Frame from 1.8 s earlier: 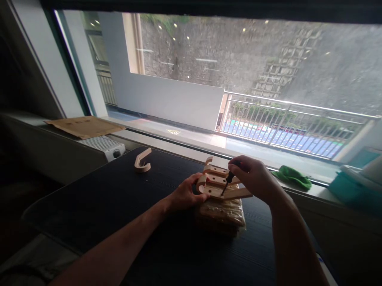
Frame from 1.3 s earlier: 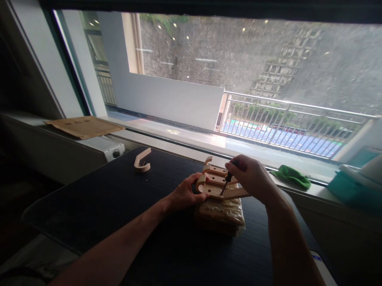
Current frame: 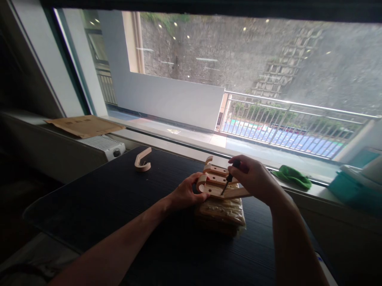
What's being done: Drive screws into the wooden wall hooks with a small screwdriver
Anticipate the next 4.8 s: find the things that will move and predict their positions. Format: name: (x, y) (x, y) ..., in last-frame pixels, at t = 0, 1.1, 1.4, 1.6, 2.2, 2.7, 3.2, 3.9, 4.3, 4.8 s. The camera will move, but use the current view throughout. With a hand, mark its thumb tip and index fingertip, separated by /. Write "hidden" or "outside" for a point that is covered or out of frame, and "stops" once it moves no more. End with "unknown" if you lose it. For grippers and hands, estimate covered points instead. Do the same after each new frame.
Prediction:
small black-handled screwdriver: (230, 177) (230, 178) (230, 178) (231, 178) (231, 177) (232, 177) (232, 177) (231, 176) (231, 178) (237, 215)
left hand: (208, 196)/(210, 182) (208, 196)/(210, 182) (208, 196)/(210, 182) (208, 196)/(210, 182) (208, 196)/(210, 182) (209, 196)/(210, 182) (208, 196)/(210, 182) (208, 195)/(210, 180) (209, 195)/(211, 177) (199, 238)/(202, 216)
right hand: (229, 168)/(228, 166) (229, 167)/(230, 168) (230, 167)/(231, 170) (230, 167)/(234, 172) (230, 164)/(234, 171) (233, 165)/(234, 169) (232, 167)/(231, 167) (230, 163)/(232, 168) (232, 163)/(234, 165) (236, 198)/(237, 203)

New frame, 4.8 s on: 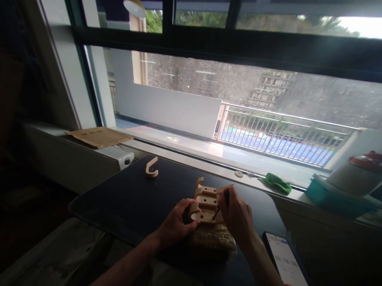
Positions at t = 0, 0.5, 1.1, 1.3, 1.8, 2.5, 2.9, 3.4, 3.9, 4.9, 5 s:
left hand: (197, 222)/(199, 208) (200, 219)/(196, 199) (198, 222)/(196, 207) stops

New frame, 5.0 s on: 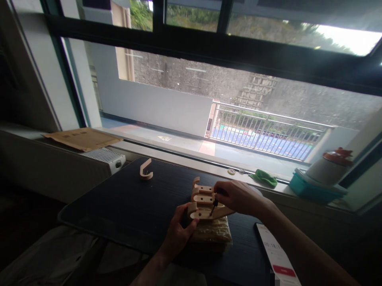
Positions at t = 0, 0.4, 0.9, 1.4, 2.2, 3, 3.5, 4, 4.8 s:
left hand: (195, 218)/(193, 206) (196, 219)/(193, 207) (196, 219)/(193, 206) (196, 219)/(193, 206) (196, 219)/(194, 207) (197, 218)/(194, 207) (196, 219)/(194, 206) (191, 223)/(188, 209) (202, 252)/(217, 228)

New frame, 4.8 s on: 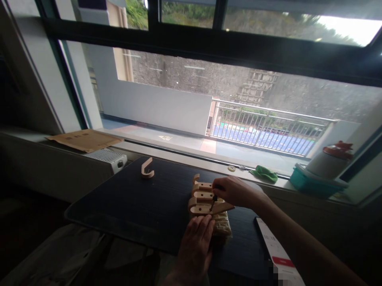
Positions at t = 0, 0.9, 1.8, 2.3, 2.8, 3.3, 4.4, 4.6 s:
left hand: (203, 245)/(217, 222) (206, 239)/(218, 222) (208, 237)/(218, 220) (207, 241)/(220, 221) (210, 243)/(220, 221) stops

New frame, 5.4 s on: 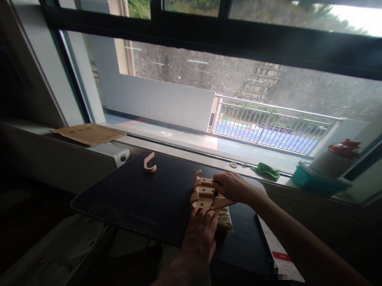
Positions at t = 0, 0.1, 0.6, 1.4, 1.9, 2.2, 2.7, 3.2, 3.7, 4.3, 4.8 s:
small black-handled screwdriver: (216, 193) (215, 193) (216, 194) (216, 194) (217, 194) (216, 194) (216, 194) (215, 199) stops
left hand: (213, 238)/(221, 216) (213, 238)/(221, 217) (214, 238)/(222, 217) (213, 239)/(222, 217) (214, 239)/(221, 216) (213, 239)/(221, 217) (213, 238)/(221, 217) (212, 243)/(220, 221) (218, 239)/(219, 224) stops
right hand: (213, 183)/(217, 189) (212, 184)/(217, 189) (212, 184)/(218, 191) (213, 186)/(219, 190) (213, 183)/(220, 189) (216, 188)/(216, 190) (214, 185)/(219, 189) (212, 194)/(213, 197) (214, 195)/(218, 198) (212, 193)/(218, 197) (219, 195)/(221, 200)

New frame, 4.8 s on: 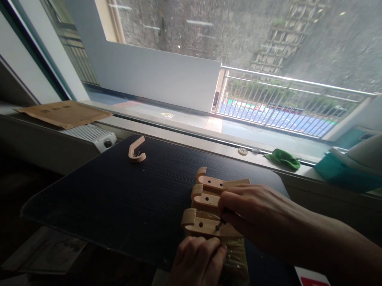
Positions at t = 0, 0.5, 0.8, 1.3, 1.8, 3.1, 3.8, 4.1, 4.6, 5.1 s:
small black-handled screwdriver: (223, 219) (225, 217) (224, 219) (223, 222) (222, 220) (223, 224) (219, 230) (221, 226) (217, 228) (225, 224)
left hand: (221, 273)/(224, 250) (223, 273)/(226, 250) (221, 274)/(226, 250) (219, 273)/(226, 250) (222, 271)/(227, 250) (220, 273)/(228, 252) (212, 278)/(228, 252) (212, 280)/(229, 255) (210, 280)/(229, 253) (210, 285)/(230, 256)
right hand: (230, 214)/(233, 223) (229, 214)/(235, 220) (229, 211)/(236, 220) (229, 219)/(231, 228) (223, 205)/(232, 213) (227, 220)/(236, 233) (221, 226)/(215, 229) (225, 217)/(232, 224) (224, 226)/(227, 233) (234, 220)/(231, 223)

